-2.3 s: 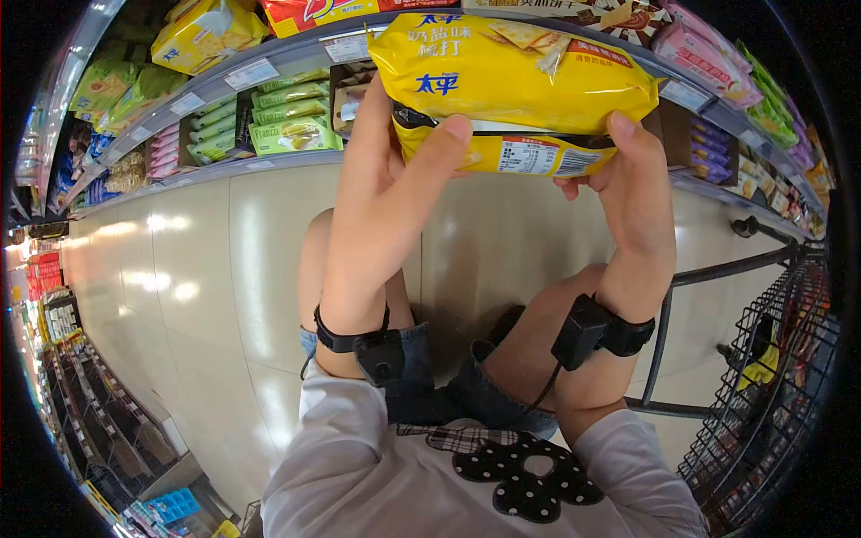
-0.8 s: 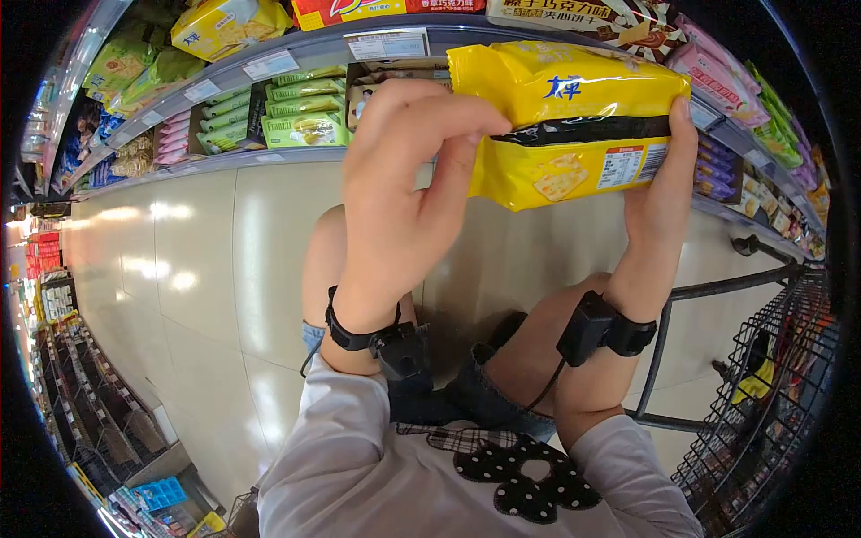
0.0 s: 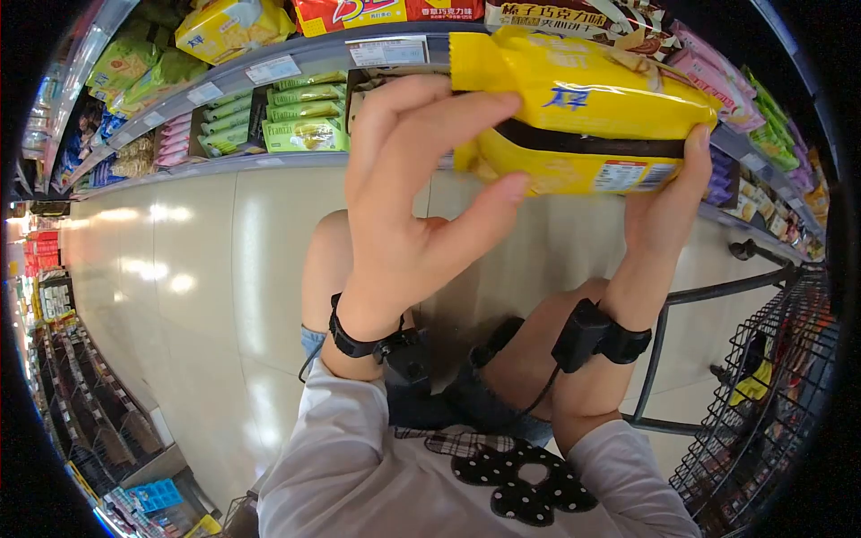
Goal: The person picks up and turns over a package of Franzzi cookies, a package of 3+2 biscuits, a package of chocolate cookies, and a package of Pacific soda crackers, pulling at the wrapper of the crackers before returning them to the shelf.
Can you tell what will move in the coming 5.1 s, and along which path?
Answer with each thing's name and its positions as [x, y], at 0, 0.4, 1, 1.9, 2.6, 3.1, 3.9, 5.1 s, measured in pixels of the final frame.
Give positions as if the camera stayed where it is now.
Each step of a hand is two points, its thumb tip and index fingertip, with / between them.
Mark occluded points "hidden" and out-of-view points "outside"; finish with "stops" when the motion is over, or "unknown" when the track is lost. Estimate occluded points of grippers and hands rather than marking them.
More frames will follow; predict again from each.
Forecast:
yellow Pacific soda cracker package: [581, 114] [555, 122] [556, 114] [575, 124] [594, 129] [577, 132] [504, 108] [520, 127]
left hand: [498, 175]/[495, 104] [505, 160]/[422, 89] [508, 164]/[526, 178] [505, 187]/[499, 157] [524, 196]/[507, 141] [526, 186]/[504, 97] [522, 149]/[456, 89] [523, 173]/[480, 101]
right hand: [698, 127]/[664, 93] [614, 193]/[652, 105] [647, 174]/[683, 104] [660, 153]/[668, 129] [680, 147]/[687, 130] [671, 137]/[668, 129] [547, 140]/[560, 129] [600, 112]/[589, 125]

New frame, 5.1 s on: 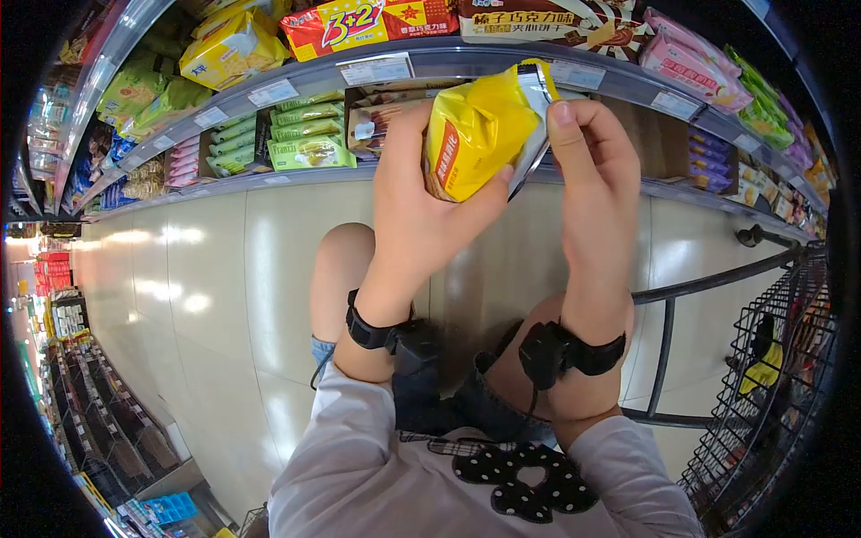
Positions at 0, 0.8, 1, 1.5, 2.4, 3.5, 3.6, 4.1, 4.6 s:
yellow Pacific soda cracker package: [487, 129] [405, 124] [404, 125] [406, 136] [425, 131] [432, 125] [434, 125] [493, 179] [508, 162]
left hand: [497, 171]/[449, 109] [384, 122]/[367, 102] [380, 124]/[361, 105] [384, 141]/[350, 107] [369, 119]/[396, 93] [426, 125]/[392, 92] [426, 126]/[384, 92] [504, 204]/[434, 88] [512, 207]/[477, 111]
right hand: [558, 105]/[552, 119] [466, 181]/[498, 151] [470, 158]/[481, 142] [499, 157]/[531, 89] [521, 134]/[527, 122] [527, 124]/[539, 127] [533, 120]/[544, 123] [508, 199]/[547, 81] [536, 118]/[543, 114]

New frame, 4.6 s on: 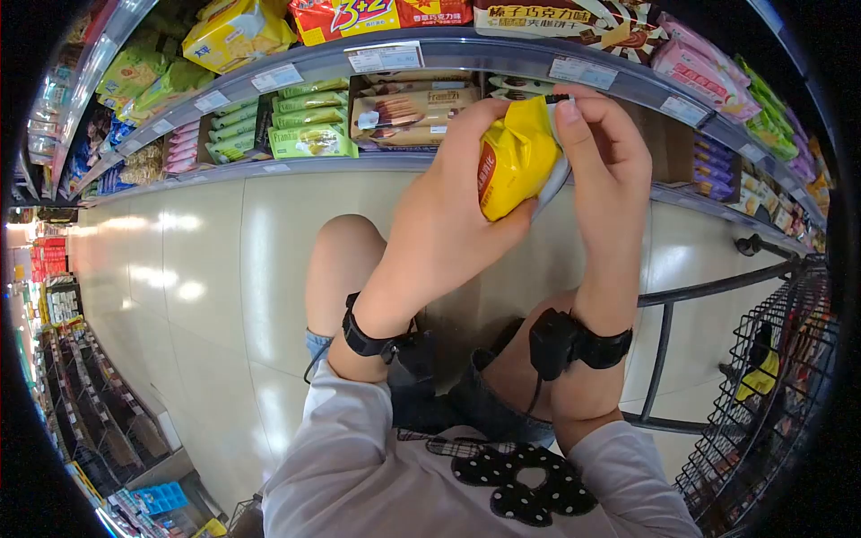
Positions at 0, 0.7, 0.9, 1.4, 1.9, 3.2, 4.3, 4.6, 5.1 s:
yellow Pacific soda cracker package: [522, 156] [524, 123] [518, 88] [524, 101] [536, 102] [492, 146] [510, 169] [531, 119] [506, 70]
left hand: [524, 203]/[493, 103] [470, 159]/[362, 57] [475, 145]/[394, 53] [482, 170]/[375, 62] unknown
right hand: [553, 113]/[559, 110] [583, 122]/[587, 98] [621, 119]/[611, 84] [656, 143]/[631, 78] [658, 140]/[630, 79] [555, 228]/[594, 77] [581, 182]/[593, 96] [627, 141]/[642, 77] [605, 117]/[639, 35]

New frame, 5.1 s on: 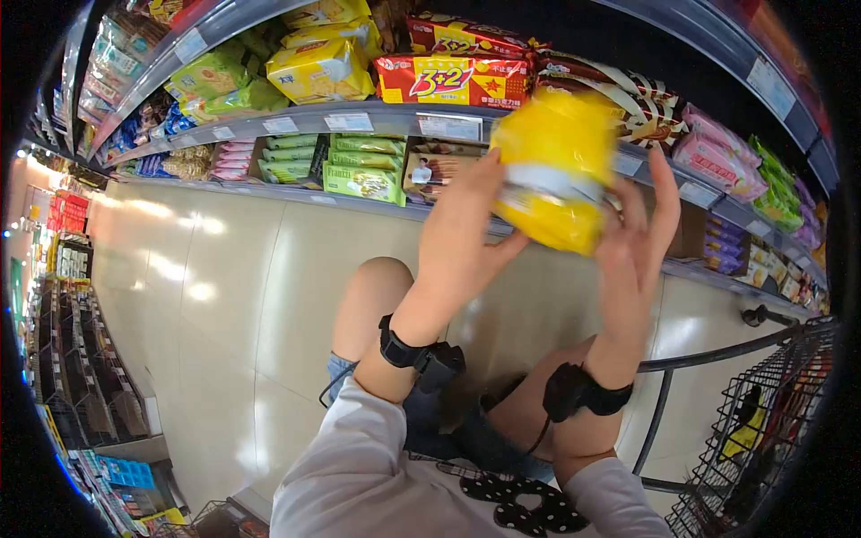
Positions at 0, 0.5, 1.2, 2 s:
yellow Pacific soda cracker package: [554, 169] [512, 161] [272, 67] [286, 33]
left hand: [516, 235]/[520, 180] [518, 227]/[504, 177] [234, 97]/[243, 55] [271, 55]/[261, 23]
right hand: [619, 219]/[655, 152] [554, 207]/[576, 165] [511, 206]/[511, 162] [508, 218]/[505, 187]

